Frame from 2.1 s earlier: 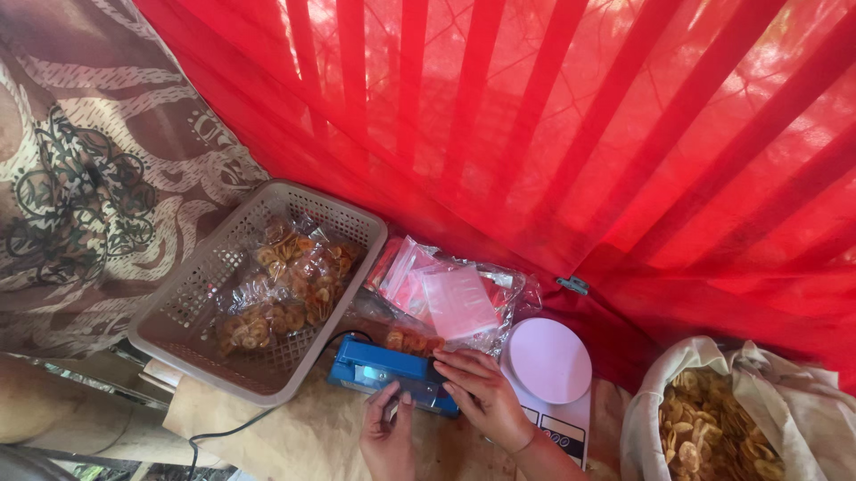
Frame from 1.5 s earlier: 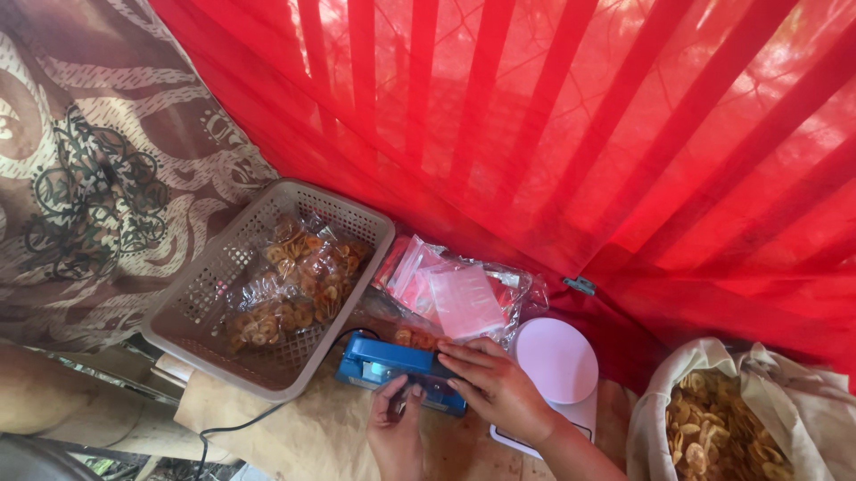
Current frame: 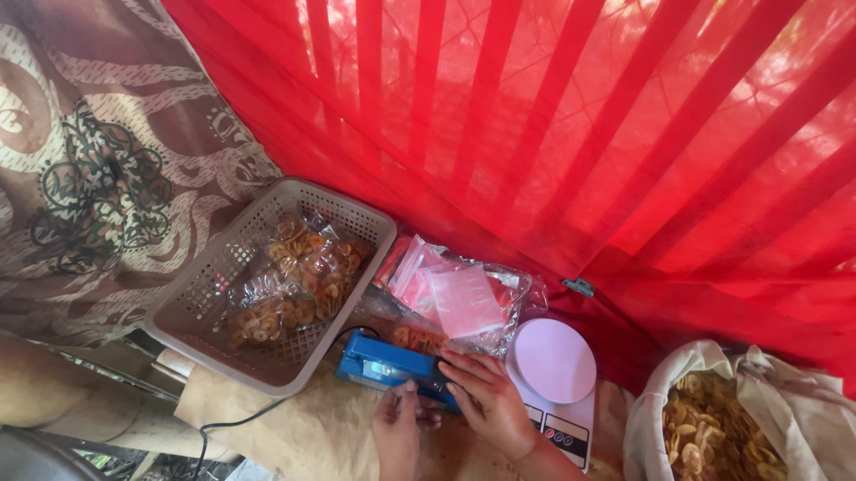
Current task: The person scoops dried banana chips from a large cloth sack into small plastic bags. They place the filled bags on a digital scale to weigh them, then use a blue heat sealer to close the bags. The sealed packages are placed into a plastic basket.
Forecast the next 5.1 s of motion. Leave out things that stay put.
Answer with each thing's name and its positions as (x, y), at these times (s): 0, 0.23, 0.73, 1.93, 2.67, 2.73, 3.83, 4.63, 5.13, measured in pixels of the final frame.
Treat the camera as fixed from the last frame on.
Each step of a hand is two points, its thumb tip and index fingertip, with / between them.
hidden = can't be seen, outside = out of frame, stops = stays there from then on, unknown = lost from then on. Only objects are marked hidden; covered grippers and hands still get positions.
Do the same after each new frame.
clear packet of banana chips: (417, 345) (416, 344) (416, 343) (479, 363) (553, 397) (553, 395) (278, 264) (301, 282) (301, 282)
small clear plastic bag: hidden hidden hidden hidden hidden hidden (468, 302) (620, 378) (588, 383)
left hand: (409, 385)/(418, 387) (413, 386)/(419, 389) (413, 383)/(421, 387) (488, 368)/(489, 370) (548, 395)/(549, 377) (547, 398)/(549, 380) (294, 256)/(246, 238) (582, 385)/(586, 386) (572, 385)/(561, 380)
right hand: (450, 387)/(442, 363) (449, 386)/(442, 364) (449, 385)/(443, 364) (503, 400)/(509, 344) (558, 404)/(543, 388) (559, 406)/(543, 391) (472, 359)/(461, 335) (669, 366)/(662, 349) (570, 419)/(594, 399)

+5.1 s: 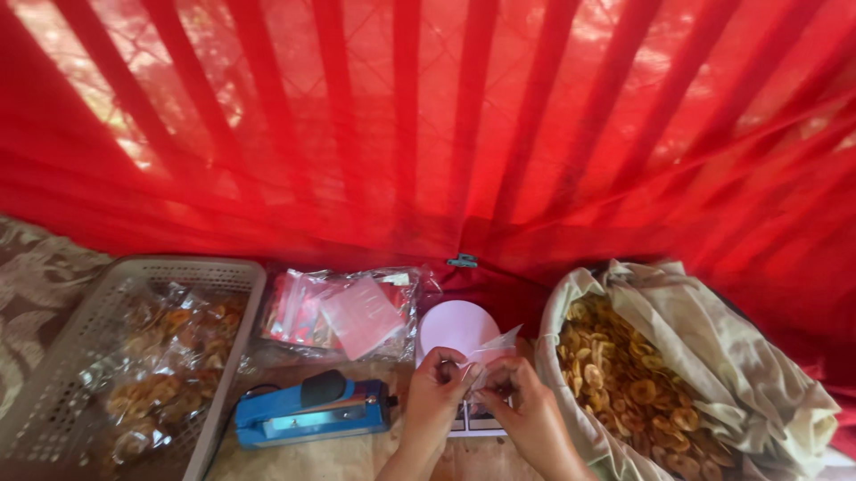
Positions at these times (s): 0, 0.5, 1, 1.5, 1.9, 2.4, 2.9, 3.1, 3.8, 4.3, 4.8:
small clear plastic bag: (487, 358) (512, 361) (545, 367) (546, 380) (545, 390) (542, 377) (550, 392) (539, 381) (544, 385) stops
left hand: (474, 366)/(465, 364) (505, 388)/(498, 367) (537, 385)/(551, 364) (538, 385)/(547, 360) (537, 383)/(547, 370) (533, 386)/(541, 365) (541, 398)/(552, 376) (530, 388)/(540, 367) (541, 395)/(548, 370) (535, 391)/(539, 367) (539, 398)/(547, 373)
right hand: (481, 399)/(495, 371) (536, 394)/(529, 384) (648, 445)/(634, 423) (570, 388)/(566, 379) (558, 403)/(543, 385) (665, 435)/(673, 425) (571, 398)/(565, 383) (593, 384)/(586, 370) (602, 392)/(603, 384) (619, 397)/(622, 381) (584, 386)/(578, 374)

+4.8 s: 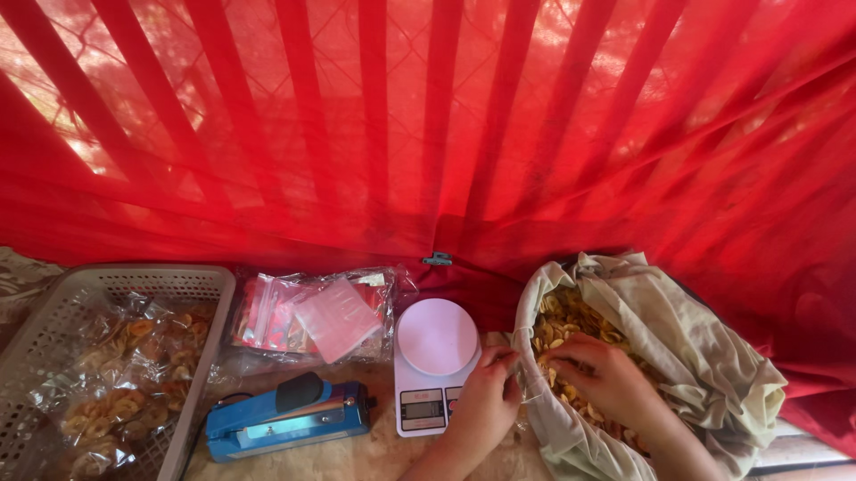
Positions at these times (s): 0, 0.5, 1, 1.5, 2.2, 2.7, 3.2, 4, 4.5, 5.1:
left hand: (516, 383)/(522, 359) (514, 375)/(516, 352) (516, 383)/(522, 357) (513, 378)/(515, 355) (506, 375)/(508, 350) (504, 376)/(505, 352) (510, 386)/(517, 357) (511, 387)/(515, 359) (503, 376)/(504, 350) (502, 378)/(504, 354)
right hand: (556, 368)/(551, 358) (577, 387)/(584, 380) (544, 367)/(546, 358) (579, 388)/(572, 378) (584, 399)/(589, 387) (597, 417)/(598, 407) (543, 371)/(535, 354) (550, 374)/(552, 364) (589, 406)/(589, 393) (586, 385)/(587, 379)

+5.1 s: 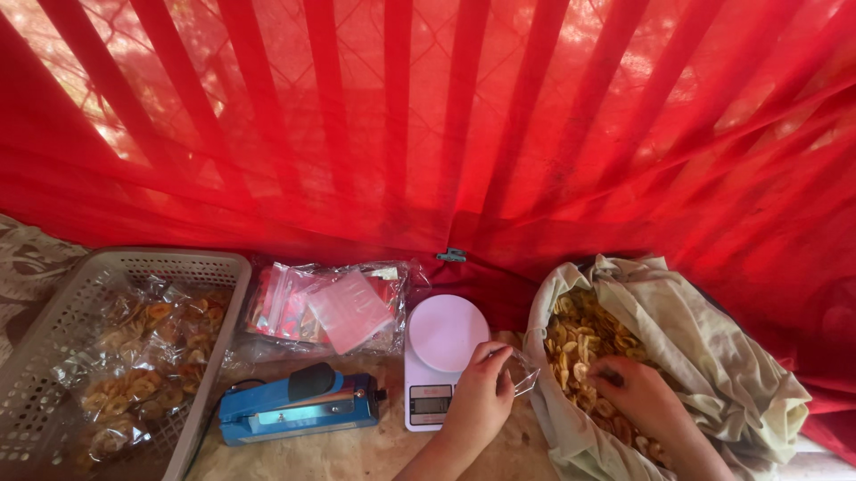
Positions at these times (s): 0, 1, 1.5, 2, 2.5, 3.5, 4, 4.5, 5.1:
small clear plastic bag: (518, 369) (518, 368) (526, 379) (522, 372) (520, 374) (527, 383) stops
left hand: (508, 375)/(512, 351) (508, 378)/(512, 350) (519, 386)/(524, 358) (514, 378)/(515, 351) (510, 377)/(512, 351) (519, 385)/(523, 359) (521, 388)/(524, 361) (518, 383)/(519, 356) (523, 390)/(527, 362)
right hand: (593, 384)/(595, 379) (575, 373)/(574, 359) (576, 376)/(584, 367) (596, 395)/(592, 367) (602, 390)/(603, 367) (596, 392)/(597, 378) (584, 373)/(590, 370) (599, 397)/(604, 385) (565, 370)/(559, 358)

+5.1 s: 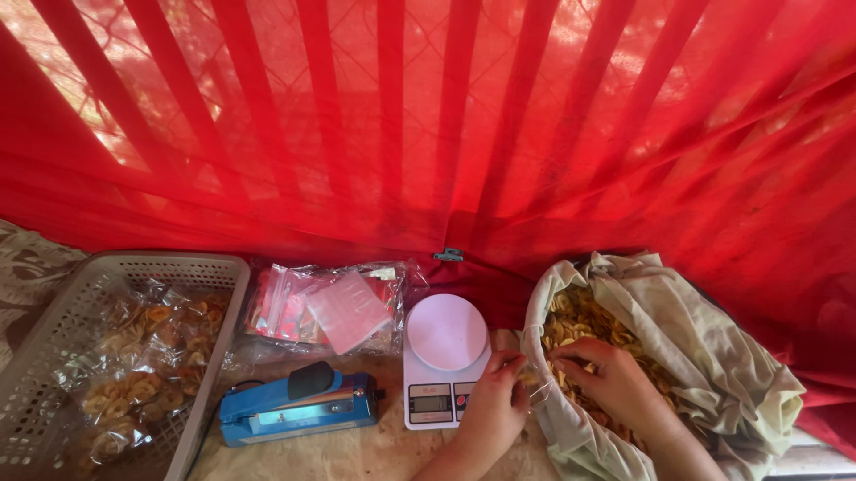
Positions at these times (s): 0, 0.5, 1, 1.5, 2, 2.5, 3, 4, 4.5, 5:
small clear plastic bag: (527, 378) (518, 369) (511, 361) (518, 369) (516, 365) (521, 369) (523, 369) (519, 370) stops
left hand: (520, 387)/(525, 359) (510, 375)/(511, 348) (502, 364)/(503, 339) (511, 375)/(513, 348) (510, 370)/(511, 344) (514, 374)/(514, 348) stops
right hand: (563, 367)/(557, 355) (589, 374)/(595, 370) (591, 370)/(593, 365) (594, 364)/(597, 361) (616, 383)/(615, 371) (620, 390)/(616, 375) (603, 378)/(605, 364) (615, 356)/(604, 347) (619, 351)/(606, 346) (622, 349)/(610, 348)

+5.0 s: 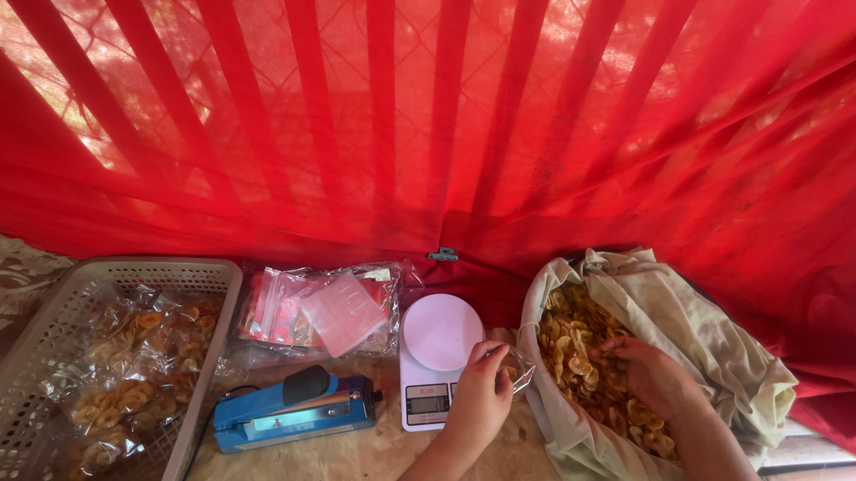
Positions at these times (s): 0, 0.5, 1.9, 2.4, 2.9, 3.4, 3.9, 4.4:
right hand: (618, 346)/(606, 345) (617, 355)/(608, 356) (592, 385)/(596, 369) (607, 359)/(598, 353) (611, 345)/(603, 340) (610, 350)/(607, 340) (564, 351)/(560, 340) (577, 408)/(568, 385)

